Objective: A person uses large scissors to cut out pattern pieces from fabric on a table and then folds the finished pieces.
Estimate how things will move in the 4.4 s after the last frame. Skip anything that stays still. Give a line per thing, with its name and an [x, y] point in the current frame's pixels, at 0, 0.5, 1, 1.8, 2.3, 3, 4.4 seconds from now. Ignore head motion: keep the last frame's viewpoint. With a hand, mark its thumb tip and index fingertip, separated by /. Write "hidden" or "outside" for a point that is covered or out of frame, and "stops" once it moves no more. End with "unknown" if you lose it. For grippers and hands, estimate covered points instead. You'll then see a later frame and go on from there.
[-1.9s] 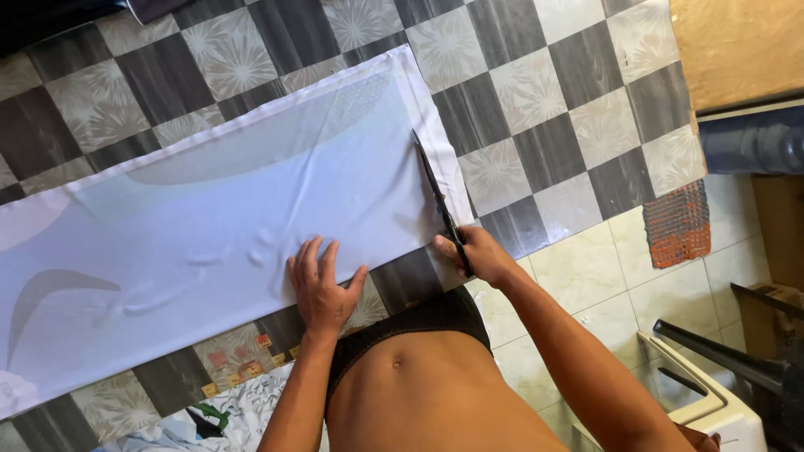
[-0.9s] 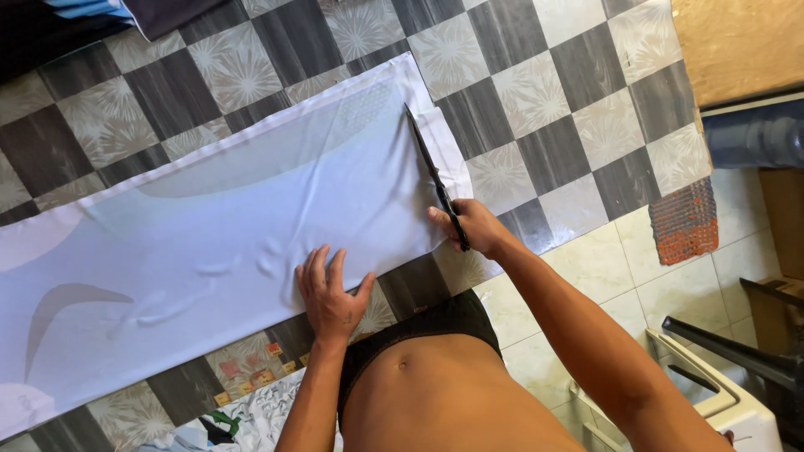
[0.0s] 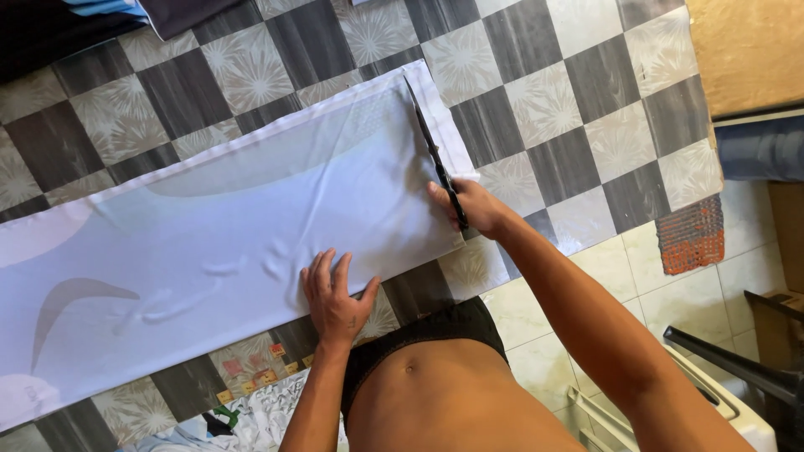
large black scissors: [437, 162] [432, 154] [426, 143] [557, 155] [379, 316] outside outside
pale blue printed fabric panel: [229, 247] [230, 248] [229, 245] [212, 248] [235, 244] [207, 256] [200, 283]
narrow white fabric strip: [450, 132] [450, 132] [450, 132] [586, 134] [544, 206] hidden hidden
left hand: [377, 277]/[348, 254] [377, 278]/[347, 255] [377, 277]/[346, 255] [268, 275]/[231, 260] [109, 382]/[69, 386] [20, 424]/outside [10, 430]/outside
right hand: [422, 186]/[441, 205] [416, 180]/[441, 195] [410, 165]/[436, 184] [539, 170]/[541, 194] [385, 352]/[407, 353] outside outside

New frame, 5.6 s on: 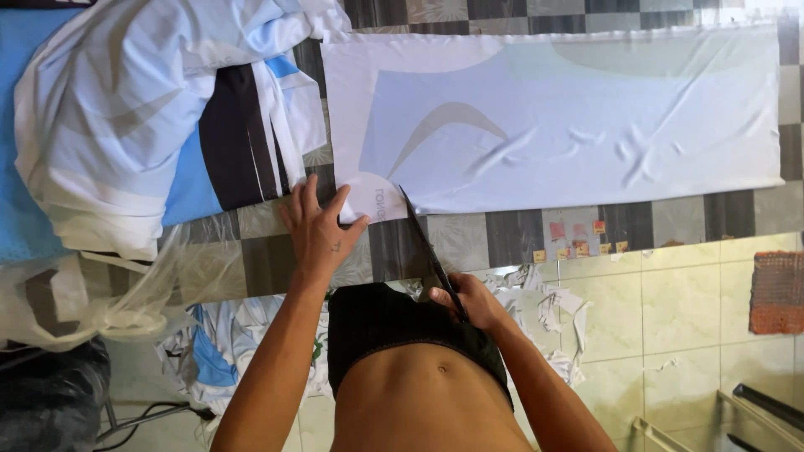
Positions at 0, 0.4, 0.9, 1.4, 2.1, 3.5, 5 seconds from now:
large black scissors: [433, 261] [441, 251] [438, 243] [440, 243] [439, 231] [430, 186] [423, 193]
pale blue printed fabric panel: [553, 123] [555, 120] [558, 116] [560, 119] [551, 125] [521, 112] [580, 125]
small white fabric scrap: hidden hidden hidden hidden [367, 199] [360, 192] [371, 227]
left hand: [365, 220]/[345, 191] [367, 220]/[343, 188] [365, 219]/[348, 191] [399, 217]/[397, 215] [398, 216]/[397, 218] [393, 218]/[392, 219] [408, 245]/[404, 246]
right hand: [424, 294]/[445, 304] [434, 278]/[455, 292] [437, 267]/[454, 283] [437, 266]/[457, 284] [440, 258]/[464, 267] [452, 215]/[470, 203] [428, 221]/[460, 219]

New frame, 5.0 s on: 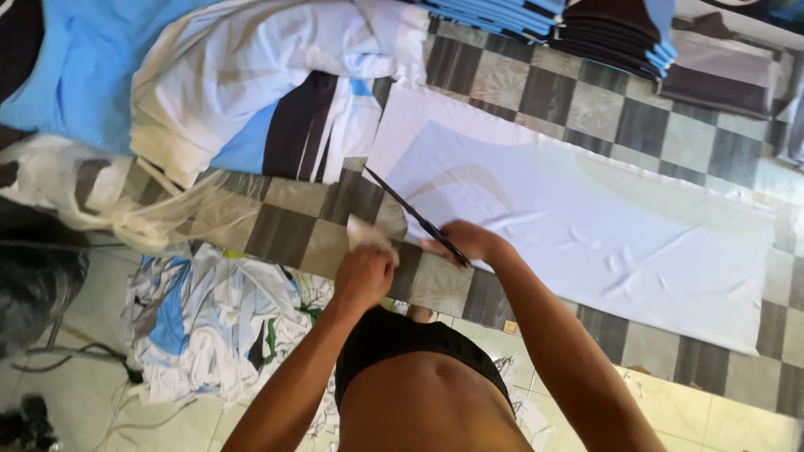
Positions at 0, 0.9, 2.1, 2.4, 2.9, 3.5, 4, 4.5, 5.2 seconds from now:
large black scissors: [423, 223] [754, 368] [411, 296] [415, 284] [419, 273] [423, 252] [431, 236] [442, 216] [451, 195]
pale blue printed fabric panel: [572, 216] [622, 237] [589, 224] [590, 222] [590, 219] stops
left hand: [394, 265]/[390, 266] [475, 320]/[482, 294] [419, 210]/[429, 183] [419, 211]/[429, 183] [418, 226]/[429, 180] stops
right hand: [418, 248]/[446, 259] [719, 361]/[727, 400] [387, 308]/[385, 324] [390, 291]/[391, 314] [399, 283]/[396, 308] [400, 258]/[401, 284] [409, 241]/[407, 269] [421, 216]/[419, 247] [430, 194]/[428, 224]

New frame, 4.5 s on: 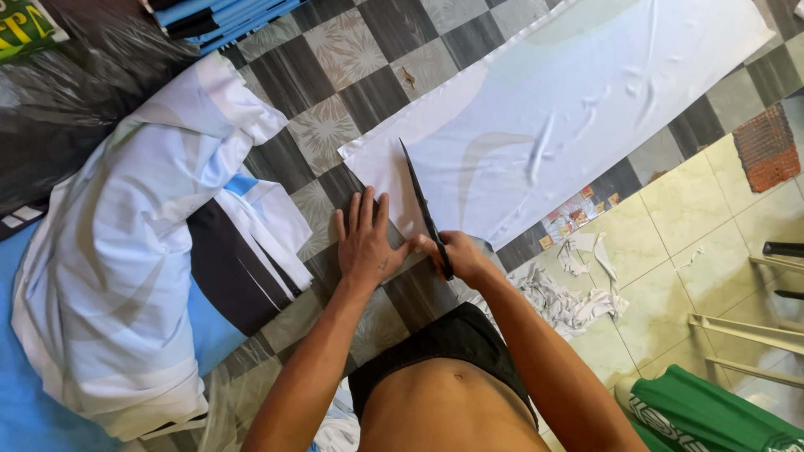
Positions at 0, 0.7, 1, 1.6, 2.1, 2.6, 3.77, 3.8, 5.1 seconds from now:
large black scissors: [428, 218] [418, 194] [414, 182] [428, 191] [709, 80] [737, 161] [759, 68] [758, 65] [732, 38]
pale blue printed fabric panel: [558, 113] [557, 110] [559, 109] [595, 94] [603, 70] [555, 84] [654, 51] [660, 48] [635, 59]
wide white fabric offcut: hidden [375, 166] [374, 165] [398, 271] [462, 281] stops
left hand: [418, 241]/[384, 194] [416, 242]/[385, 196] [417, 242]/[386, 194] [432, 300]/[408, 296] [477, 188]/[452, 155] [434, 189]/[406, 158] [647, 99]/[636, 82] [654, 98]/[643, 79] [651, 113]/[627, 97]
right hand: [414, 237]/[435, 259] [402, 211]/[423, 233] [398, 199]/[420, 220] [416, 198]/[440, 232] [687, 93]/[700, 118] [715, 184]/[736, 207] [799, 100]/[796, 85] [801, 95]/[792, 82] [773, 53]/[780, 35]

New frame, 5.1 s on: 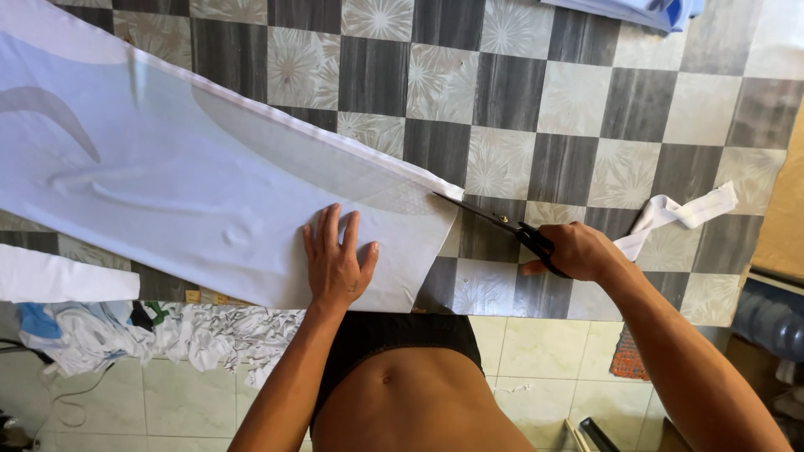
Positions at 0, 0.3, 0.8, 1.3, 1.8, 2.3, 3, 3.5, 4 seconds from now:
large black scissors: [509, 229] [500, 225] [489, 218] [475, 210] [462, 202] [453, 197] [435, 188] [426, 184] [416, 178]
pale blue printed fabric panel: [214, 176] [206, 179] [201, 180] [192, 184] [190, 183] [183, 190] [180, 193] [188, 194] [187, 196]
left hand: [374, 245]/[355, 214] [375, 243]/[355, 212] [375, 242]/[355, 212] [375, 242]/[355, 212] [375, 241]/[355, 212] [375, 241]/[354, 212] [394, 237]/[378, 203] [416, 241]/[397, 199] [417, 241]/[397, 198]
right hand: [521, 269]/[549, 257] [509, 271]/[539, 252] [496, 262]/[527, 245] [508, 239]/[513, 234] [499, 230]/[503, 224] [493, 231]/[495, 221] [449, 236]/[480, 220] [438, 237]/[472, 218] [443, 219]/[460, 206]

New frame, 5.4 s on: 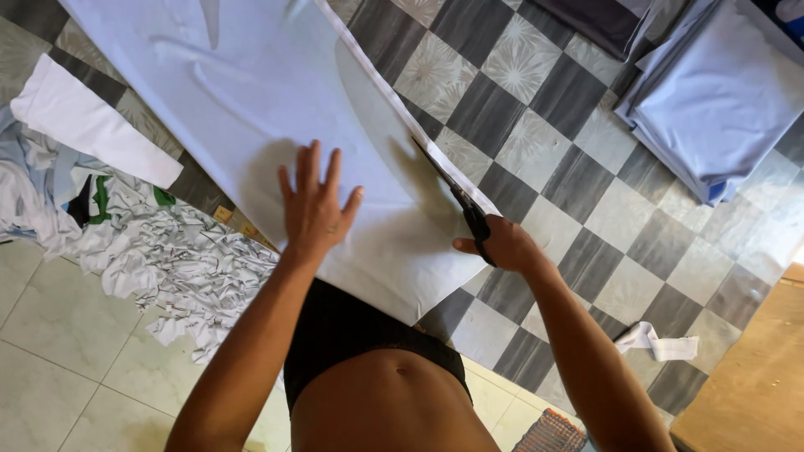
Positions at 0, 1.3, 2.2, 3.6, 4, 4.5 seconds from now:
large black scissors: [460, 196] [448, 177] [431, 156] [410, 126] [406, 120] [393, 108]
pale blue printed fabric panel: [289, 126] [289, 128] [276, 113] [266, 114] stops
left hand: [359, 189]/[338, 150] [306, 180]/[266, 143] stops
right hand: [440, 234]/[477, 235] [434, 213]/[470, 218] [415, 192]/[448, 199] [394, 169]/[438, 173] [391, 159]/[430, 166] [383, 150]/[419, 158]

